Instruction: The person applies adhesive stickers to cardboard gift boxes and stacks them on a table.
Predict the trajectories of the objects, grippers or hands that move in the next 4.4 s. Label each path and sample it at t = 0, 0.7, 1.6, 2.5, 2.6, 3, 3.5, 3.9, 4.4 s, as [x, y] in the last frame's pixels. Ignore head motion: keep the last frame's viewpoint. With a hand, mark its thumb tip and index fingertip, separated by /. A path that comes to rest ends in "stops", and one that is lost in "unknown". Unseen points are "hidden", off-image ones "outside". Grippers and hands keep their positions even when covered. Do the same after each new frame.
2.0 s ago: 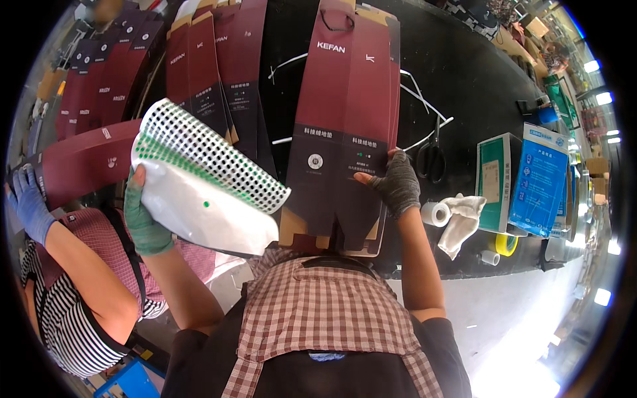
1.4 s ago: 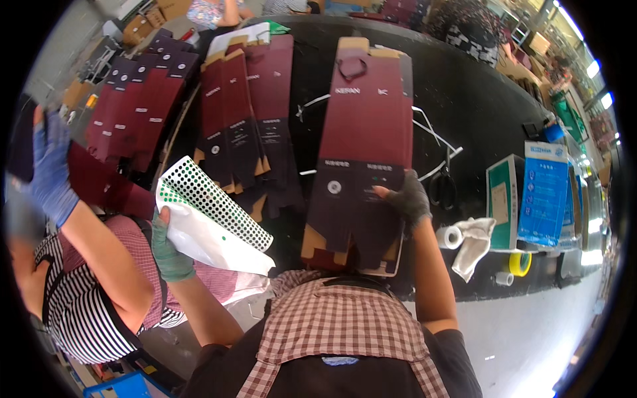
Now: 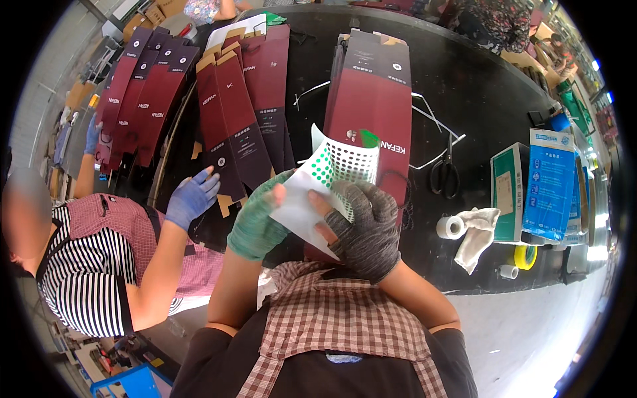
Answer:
green dot sticker sheet: [326, 184] [339, 190] [332, 194] [326, 190] [307, 187] [264, 177] [251, 186] [240, 181] [241, 176]
left hand: [278, 182]/[305, 171] [326, 218]/[329, 200] [315, 206]/[316, 189] [307, 196]/[305, 182] [282, 183]/[283, 171] [219, 173]/[228, 160] [202, 180]/[213, 167] stops
right hand: [325, 228]/[319, 194] [350, 201]/[351, 187] [363, 191]/[368, 177] [379, 176]/[381, 169] [400, 168]/[400, 165] [393, 155]/[395, 152] [376, 67]/[377, 65] [370, 64]/[374, 64] [372, 70]/[377, 70]

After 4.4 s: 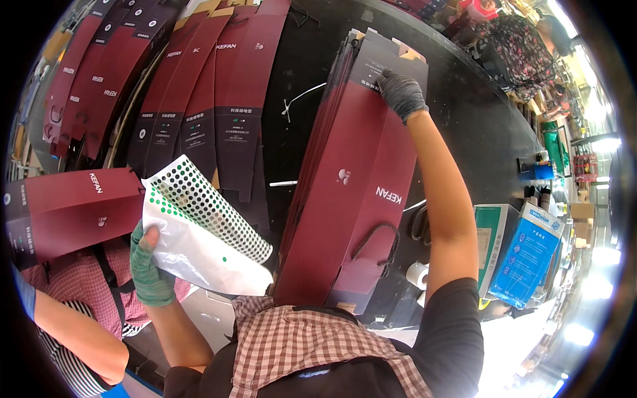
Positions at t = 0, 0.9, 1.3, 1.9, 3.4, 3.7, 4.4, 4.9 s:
green dot sticker sheet: [201, 227] [204, 251] [178, 261] [183, 259] [172, 253] [137, 255] [183, 244] [198, 225]
flat maroon gift box: [358, 171] [362, 172] [414, 174] [445, 163] [498, 112] [479, 175] [382, 183] [369, 181]
flat maroon gift box: hidden hidden [366, 249] [414, 223] [456, 289] [456, 289] hidden hidden
left hand: [151, 234]/[161, 206] [138, 262]/[146, 225] [122, 279]/[125, 236] [123, 273]/[127, 235] [120, 259]/[124, 226] [96, 264]/[102, 234] [132, 248]/[139, 225] [128, 234]/[140, 206]
right hand: [379, 83]/[383, 84] [366, 202]/[405, 186] [433, 179]/[427, 172] [448, 151]/[443, 151] [557, 143]/[553, 131] [523, 72]/[514, 66] [415, 227]/[422, 212] [399, 221]/[399, 210]

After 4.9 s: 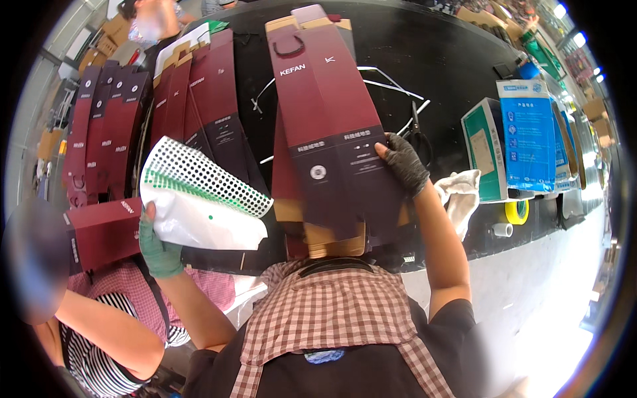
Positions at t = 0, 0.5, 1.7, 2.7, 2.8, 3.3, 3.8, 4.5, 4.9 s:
green dot sticker sheet: [202, 196] [254, 200] [273, 192] [220, 207] [218, 207] [221, 205] [190, 213] [149, 237] [156, 245]
flat maroon gift box: [330, 124] [310, 129] [310, 129] [310, 129] [310, 129] [310, 129] [314, 128] [246, 95] [169, 137]
left hand: [150, 210]/[158, 194] [215, 200]/[225, 186] [278, 226]/[271, 202] [185, 220]/[189, 201] [184, 220]/[189, 201] [180, 222]/[186, 202] [162, 226]/[164, 209] [123, 259]/[118, 242] [135, 264]/[129, 248]
right hand: [375, 148]/[375, 142] [300, 225]/[293, 212] [294, 202]/[290, 190] [344, 168]/[344, 163] [344, 169]/[344, 164] [356, 183]/[342, 174] [346, 208]/[376, 177] [304, 144]/[308, 114] outside

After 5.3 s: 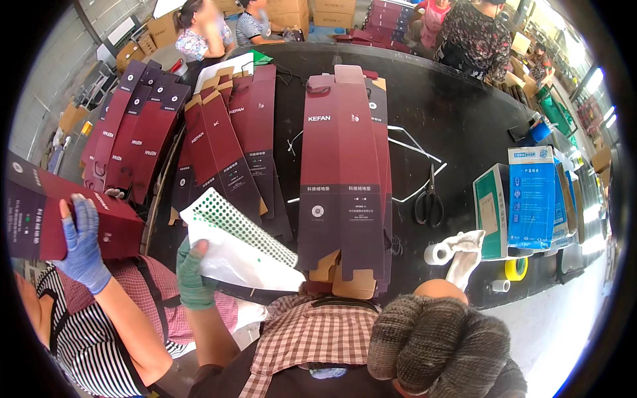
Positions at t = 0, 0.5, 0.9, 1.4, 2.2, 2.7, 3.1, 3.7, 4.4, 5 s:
green dot sticker sheet: [239, 244] [270, 225] [302, 234] [310, 233] [306, 236] [300, 231] [249, 229] [246, 234] [240, 233] [233, 236]
left hand: [202, 244]/[209, 223] [241, 237]/[248, 224] [293, 254]/[300, 241] [305, 263]/[305, 248] [305, 265]/[299, 254] [278, 245]/[279, 239] [212, 230]/[218, 220] [203, 232]/[210, 224] [197, 234]/[204, 222] [191, 240]/[197, 226]
right hand: [420, 394]/[429, 396] [378, 324]/[380, 316] [315, 254]/[312, 236] [317, 254]/[314, 239] [316, 251]/[314, 239] [341, 231]/[339, 223] [364, 207]/[364, 204] [364, 201]/[366, 199] [345, 214]/[349, 188] [336, 202]/[353, 169]

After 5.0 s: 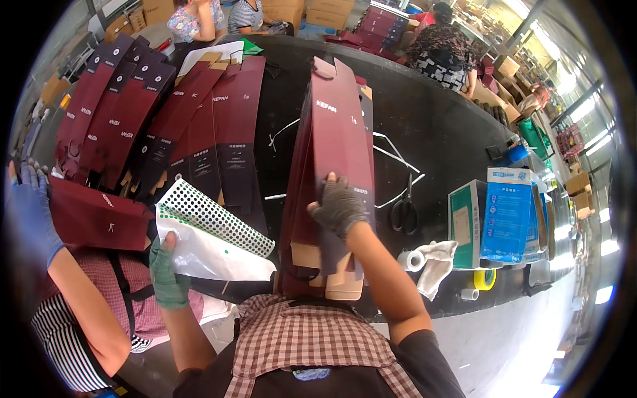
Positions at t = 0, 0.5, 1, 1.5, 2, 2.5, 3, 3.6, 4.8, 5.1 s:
green dot sticker sheet: [211, 234] [227, 225] [248, 228] [258, 207] [259, 213] [272, 220] [286, 232] [286, 234] [277, 222] [287, 227]
flat maroon gift box: [340, 164] [355, 170] [345, 179] stops
left hand: [167, 237]/[173, 221] [181, 230]/[190, 216] [206, 223]/[222, 216] [235, 251]/[249, 214] [239, 232]/[243, 213] [272, 233]/[261, 210] [266, 233]/[268, 213] [280, 258]/[266, 218] [280, 255]/[290, 253] [291, 254]/[289, 244]
right hand: [316, 204]/[336, 172] [390, 211]/[392, 197] [292, 287]/[277, 263] [280, 265]/[269, 227] [278, 270]/[275, 231] [311, 246]/[309, 223] [323, 242]/[329, 205] [333, 242]/[332, 214] [297, 285]/[288, 258] [308, 273]/[305, 256]

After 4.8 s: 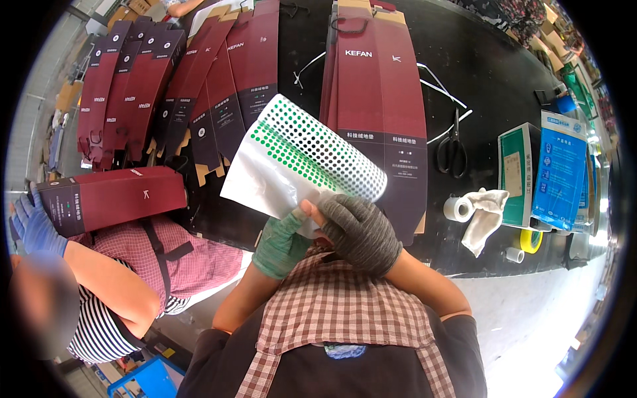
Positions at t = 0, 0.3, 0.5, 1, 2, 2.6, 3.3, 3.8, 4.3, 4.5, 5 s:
green dot sticker sheet: [299, 164] [311, 169] [297, 174] [292, 173] [246, 174] [251, 166] [241, 165] [218, 168] [215, 173] [210, 174] [183, 214]
flat maroon gift box: [380, 109] [380, 109] [380, 109] [380, 109] [380, 109] [380, 109] [378, 114] [433, 103] [470, 90] [399, 105] [288, 65]
left hand: [302, 202]/[316, 199] [315, 201]/[316, 188] [316, 204]/[307, 182] [317, 210]/[301, 186] [247, 198]/[243, 178] [250, 181]/[248, 172] [240, 182]/[236, 171] [219, 184]/[217, 174] [214, 188]/[215, 179] [210, 188]/[213, 180] [187, 220]/[185, 213]
right hand: [325, 236]/[312, 206] [336, 222]/[331, 203] [340, 201]/[341, 188] [335, 204]/[334, 193] [408, 153]/[410, 149] [408, 155]/[410, 154] [407, 168]/[425, 155] [454, 153]/[439, 153] [481, 159]/[445, 156] [451, 159]/[441, 150] [365, 74]/[363, 70]

